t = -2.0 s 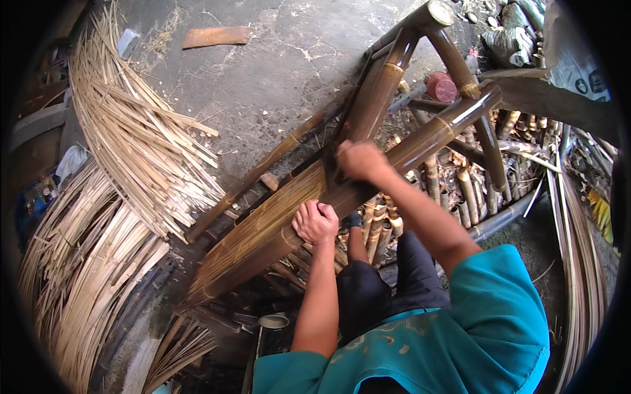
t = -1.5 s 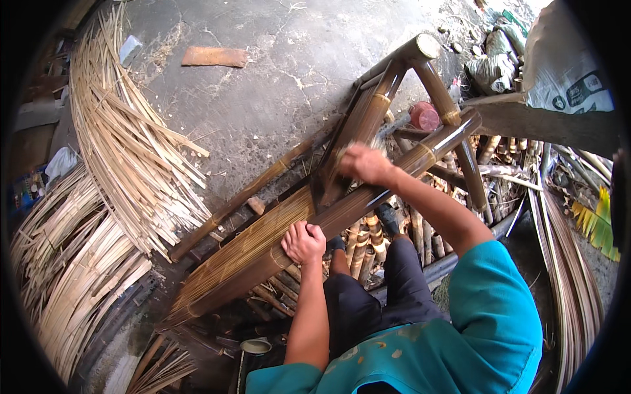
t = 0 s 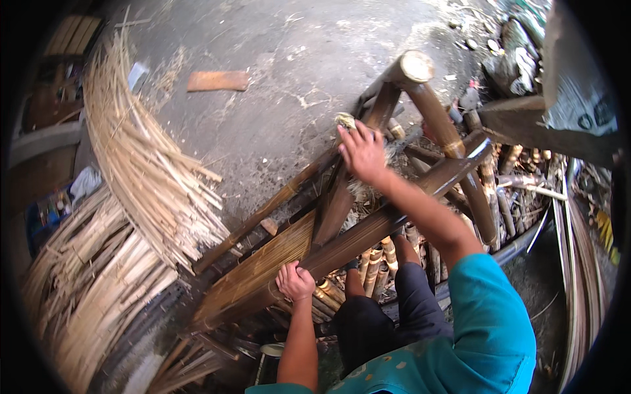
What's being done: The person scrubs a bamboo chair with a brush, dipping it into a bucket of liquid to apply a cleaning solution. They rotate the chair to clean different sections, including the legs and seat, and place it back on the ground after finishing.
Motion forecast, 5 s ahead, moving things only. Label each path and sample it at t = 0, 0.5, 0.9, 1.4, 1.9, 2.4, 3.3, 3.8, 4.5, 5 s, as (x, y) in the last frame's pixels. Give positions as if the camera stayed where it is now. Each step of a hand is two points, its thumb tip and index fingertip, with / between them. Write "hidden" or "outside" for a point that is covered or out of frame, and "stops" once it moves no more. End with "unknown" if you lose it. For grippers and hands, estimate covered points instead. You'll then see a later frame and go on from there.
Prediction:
bamboo chair: (320, 241) (310, 247) (295, 258) (279, 274) (290, 256) (250, 284) (250, 284) (250, 284) (282, 268) (296, 234)
frayed fiber scrubber: (347, 124) (341, 210) (353, 178) (314, 251) (333, 235) (241, 294) (200, 321) (196, 318) (270, 298) (344, 363)
left hand: (301, 267)/(298, 262) (304, 267)/(299, 261) (303, 269)/(298, 261) (298, 268)/(286, 267) (266, 281)/(271, 284) (314, 304)/(316, 293) (346, 353)/(348, 348) (218, 348)/(212, 349) (198, 326)/(200, 328) (195, 318)/(189, 319)
right hand: (348, 146)/(351, 127) (315, 235)/(323, 232) (336, 201)/(337, 197) (317, 253)/(311, 249) (341, 241)/(325, 236) (252, 297)/(237, 294) (211, 325)/(200, 323) (201, 327)/(197, 320) (268, 304)/(274, 302) (342, 362)/(350, 359)

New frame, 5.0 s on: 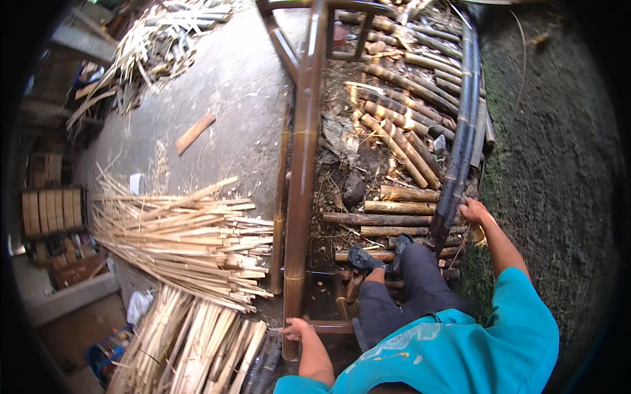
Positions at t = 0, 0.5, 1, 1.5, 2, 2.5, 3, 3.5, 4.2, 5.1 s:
bamboo chair: (306, 138) (278, 142) (264, 129) (269, 124) (264, 124) (263, 131) (271, 135) (291, 142) (298, 118) (295, 95)
frayed fiber scrubber: (465, 209) (452, 281) (417, 318) (397, 342) (410, 346) (411, 344) (409, 346) (438, 357) (481, 254) (446, 102)
olive-green bucket: (415, 325) (415, 325) (415, 325) (415, 325) (409, 327) (404, 330) (411, 325) (438, 333) (463, 238) (430, 92)
left hand: (285, 315)/(282, 326) (291, 176)/(263, 178) (272, 164)/(234, 162) (274, 160)/(242, 161) (263, 217)/(246, 206) (257, 235)/(230, 227) (263, 238)/(242, 226) (281, 241)/(257, 230) (292, 252)/(267, 238) (303, 113)/(279, 120)
right hand: (461, 206)/(466, 202) (453, 260)/(449, 263) (422, 301)/(418, 305) (405, 331)/(405, 335) (420, 337)/(425, 338) (420, 335)/(427, 334) (419, 336)/(415, 337) (447, 349)/(443, 348) (489, 239)/(480, 239) (444, 88)/(441, 94)

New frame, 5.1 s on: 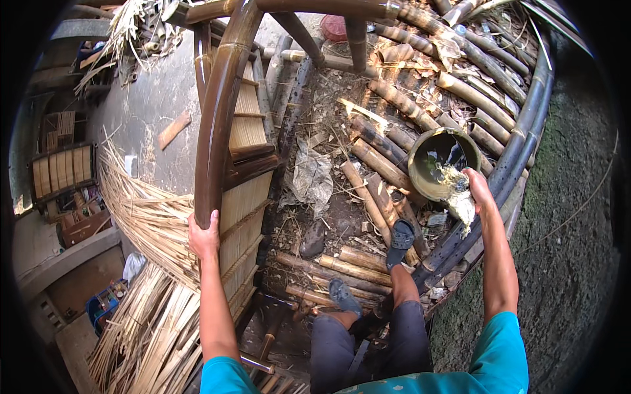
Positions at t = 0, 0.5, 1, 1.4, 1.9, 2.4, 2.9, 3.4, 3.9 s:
bamboo chair: (232, 153) (234, 161) (233, 169) (233, 175) (230, 175) (225, 149) (227, 153) (228, 179) (228, 179)
frayed fiber scrubber: (458, 194) (476, 175) (447, 170) (456, 183) (327, 109) (260, 90) (267, 116) (297, 141) (292, 150)
olive-green bucket: (444, 164) (444, 160) (445, 157) (464, 163) (437, 152) stops
left hand: (216, 211)/(194, 212) (219, 212)/(195, 215) (217, 212)/(194, 214) (207, 215)/(188, 217) (223, 168)/(193, 159) (226, 140)/(190, 136) (227, 138)/(195, 133) (271, 162)/(261, 153) (287, 151)/(288, 148)
right hand: (466, 171)/(459, 174) (482, 151)/(479, 155) (454, 154)/(456, 156) (452, 167)/(453, 166) (335, 100)/(326, 92) (265, 102)/(264, 90) (273, 117)/(268, 109) (294, 122)/(280, 132) (303, 148)/(300, 137)

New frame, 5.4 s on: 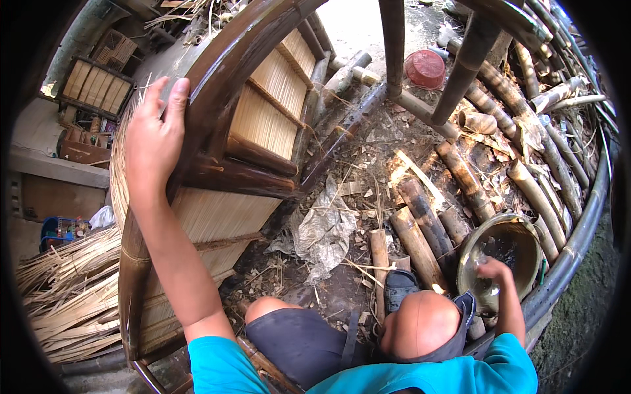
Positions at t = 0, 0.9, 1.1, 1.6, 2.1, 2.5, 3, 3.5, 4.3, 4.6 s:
bamboo chair: (222, 167) (248, 130) (247, 128) (225, 153) (212, 180) (208, 176) (218, 173) stops
frayed fiber scrubber: (480, 266) (386, 79) (323, 146) (335, 120) (337, 128) (327, 140) (313, 131) (306, 154) (309, 129) (312, 167)
left hand: (183, 79)/(171, 83) (180, 79)/(184, 91) (182, 83)/(175, 99) (184, 87)/(177, 97) (163, 179)/(142, 155) (154, 179)/(142, 163) (158, 178)/(141, 162) (157, 183)/(136, 168) (157, 176)/(146, 165) (156, 173)/(144, 165)
right hand: (483, 267)/(486, 263) (377, 101)/(379, 102) (335, 136)/(339, 136) (346, 125)/(350, 123) (336, 138)/(338, 131) (329, 149)/(332, 141) (315, 136)/(320, 128) (305, 156)/(307, 141) (307, 136)/(314, 129) (312, 177)/(317, 169)

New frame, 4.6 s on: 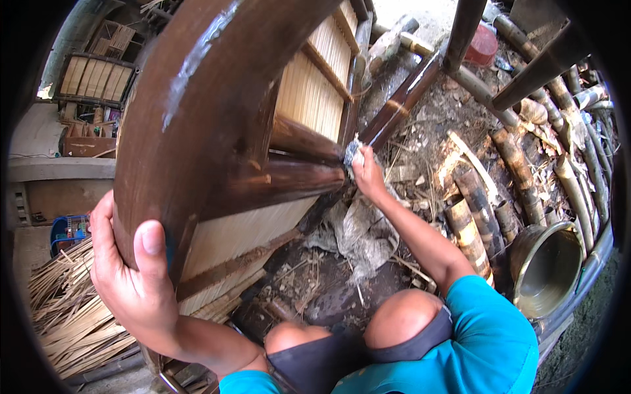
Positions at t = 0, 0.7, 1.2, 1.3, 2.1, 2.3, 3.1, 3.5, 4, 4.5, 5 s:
bamboo chair: (242, 177) (242, 178) (321, 68) (319, 41) (324, 4) (325, 8) outside (346, 3) (336, 10) (327, 15) (320, 26)
frayed fiber scrubber: (353, 152) (342, 161) (354, 97) (355, 86) (361, 79) hidden hidden hidden hidden (350, 44) hidden
left hand: (145, 214)/(127, 189) (160, 204)/(127, 187) (314, 12)/outside (311, 12)/outside (331, 5)/outside (319, 7)/(188, 12) outside/(202, 8) outside/(203, 7) (317, 7)/(193, 19) (299, 22)/(192, 10) (277, 48)/(181, 33)
right hand: (354, 164)/(358, 154) (347, 175)/(346, 168) (354, 98)/(360, 89) (354, 93)/(357, 86) (366, 78)/(367, 71) (356, 82)/(360, 75) (361, 45)/(357, 39) (355, 47)/(361, 37) (361, 38)/(365, 36) (357, 40)/(361, 37) outside

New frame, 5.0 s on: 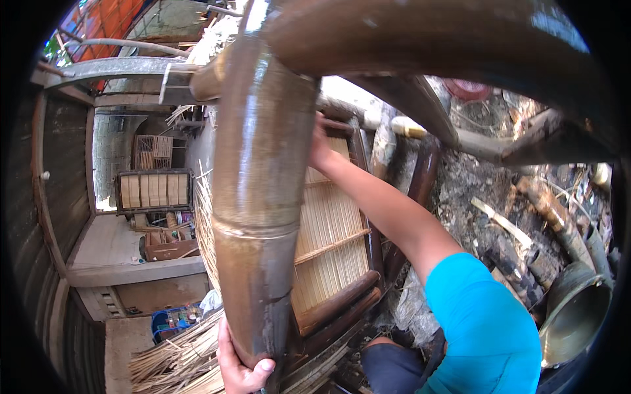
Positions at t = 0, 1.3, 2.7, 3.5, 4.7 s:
bamboo chair: (296, 261) (289, 315) (286, 364) (286, 341) (277, 392)
frayed fiber scrubber: hidden hidden (229, 340) (289, 339) (394, 284)
left hand: (272, 363)/(224, 312) (262, 363)/(220, 311) (183, 317)/(211, 292) (234, 372)/(246, 363) outside/(221, 372)
right hand: (281, 132)/(287, 120) (277, 266)/(278, 254) (260, 338)/(250, 325) (289, 349)/(290, 346) (392, 295)/(395, 285)

